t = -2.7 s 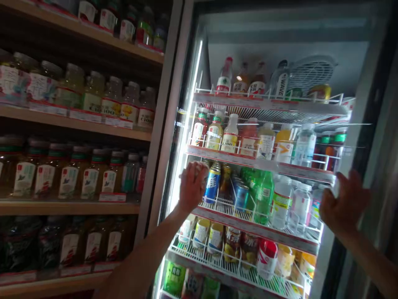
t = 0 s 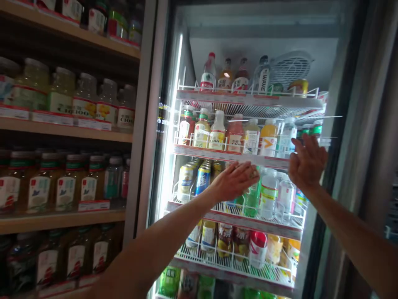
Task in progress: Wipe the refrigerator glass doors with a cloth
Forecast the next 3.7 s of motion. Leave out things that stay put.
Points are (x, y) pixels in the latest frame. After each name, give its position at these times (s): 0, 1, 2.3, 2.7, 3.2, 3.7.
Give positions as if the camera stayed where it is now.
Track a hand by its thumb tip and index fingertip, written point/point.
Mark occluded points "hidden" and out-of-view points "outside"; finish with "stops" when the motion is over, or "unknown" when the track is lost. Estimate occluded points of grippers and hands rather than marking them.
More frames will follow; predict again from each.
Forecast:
patterned cleaning cloth: (252, 174) (239, 165) (185, 129) (203, 144) (199, 152) (178, 154)
left hand: (239, 178)/(251, 167) (235, 171)/(244, 157) (200, 145)/(198, 129) (207, 158)/(209, 143) (202, 166)/(206, 151) (187, 167)/(189, 153)

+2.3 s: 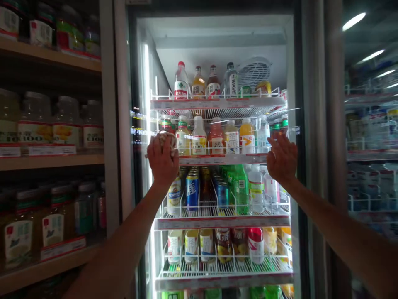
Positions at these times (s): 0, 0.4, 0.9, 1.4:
patterned cleaning cloth: (164, 141) (185, 153) (183, 162) (160, 167)
left hand: (183, 155)/(178, 139) (193, 166)/(192, 151) (188, 175)/(190, 160) (173, 180)/(172, 165)

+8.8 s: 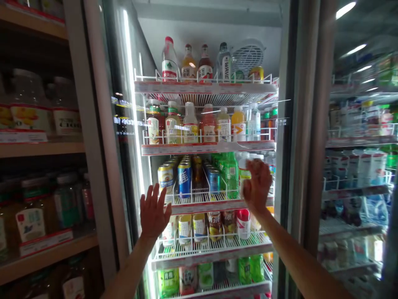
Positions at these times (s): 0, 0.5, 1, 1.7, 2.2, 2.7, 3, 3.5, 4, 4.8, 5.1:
patterned cleaning cloth: hidden hidden (251, 165) (230, 169) (225, 165) (204, 200) (257, 174) (232, 169) (210, 178) (217, 218) (241, 226)
left hand: (169, 203)/(166, 189) (168, 202)/(166, 189) (169, 202)/(166, 189) (169, 202)/(166, 190) (168, 202)/(166, 189) (169, 202)/(166, 189) (170, 202)/(166, 189) (170, 203)/(166, 189) (171, 205)/(167, 190) (186, 256)/(189, 235) (212, 261)/(214, 240)

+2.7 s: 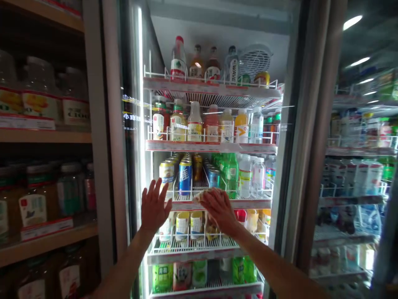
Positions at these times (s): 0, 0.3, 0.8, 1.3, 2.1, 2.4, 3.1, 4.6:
patterned cleaning cloth: (204, 197) (258, 175) (233, 169) (212, 176) (216, 216) (238, 225) (236, 214) (238, 214)
left hand: (170, 197)/(168, 184) (171, 197)/(168, 184) (171, 198)/(168, 184) (172, 200)/(169, 185) (183, 251)/(188, 230) (208, 258)/(211, 237) (193, 238)/(202, 227) (197, 237)/(203, 227)
right hand: (210, 207)/(201, 198) (249, 186)/(253, 172) (230, 185)/(228, 171) (213, 191)/(205, 180) (224, 226)/(212, 221) (243, 231)/(233, 225) (237, 223)/(229, 219) (238, 222)/(231, 213)

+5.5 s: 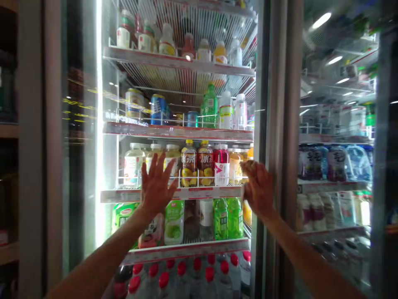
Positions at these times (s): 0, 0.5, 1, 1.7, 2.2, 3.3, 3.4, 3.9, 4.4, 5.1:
patterned cleaning cloth: (249, 170) (230, 147) (200, 158) (116, 164) (99, 176) (121, 182) (95, 188) (148, 174) (156, 202) (92, 224)
left hand: (177, 178)/(176, 160) (169, 212)/(175, 197) (200, 205)/(197, 183) (140, 168)/(124, 154) (123, 179)/(112, 166) (141, 190)/(128, 176) (117, 188)/(98, 178) (164, 184)/(157, 169) (162, 211)/(162, 197) (113, 226)/(95, 213)
right hand: (248, 183)/(246, 167) (222, 165)/(221, 147) (202, 169)/(197, 152) (241, 171)/(240, 156) (245, 173)/(246, 158) (246, 176)/(247, 161) (246, 176)/(247, 161) (247, 177)/(246, 161) (247, 178)/(247, 162) (246, 181)/(248, 165)

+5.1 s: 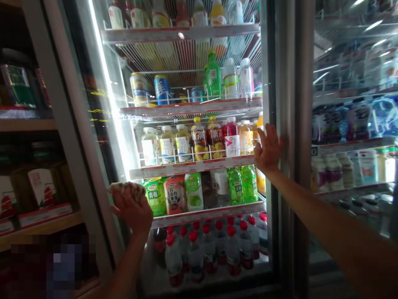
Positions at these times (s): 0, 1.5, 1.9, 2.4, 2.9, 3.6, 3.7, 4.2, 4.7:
patterned cleaning cloth: (127, 191) (191, 212) (150, 197) (153, 170) (138, 163) (217, 163) (197, 156) (197, 156) (221, 163)
left hand: (144, 193)/(128, 183) (195, 222)/(199, 214) (162, 202)/(154, 190) (167, 177)/(159, 166) (153, 166)/(141, 156) (215, 177)/(221, 167) (201, 168)/(204, 157) (201, 169)/(204, 158) (221, 177)/(227, 167)
right hand: (256, 145)/(257, 131) (254, 154)/(258, 139) (254, 154)/(258, 139) (248, 165)/(246, 151) (249, 166)/(247, 152) (249, 165)/(250, 149) stops

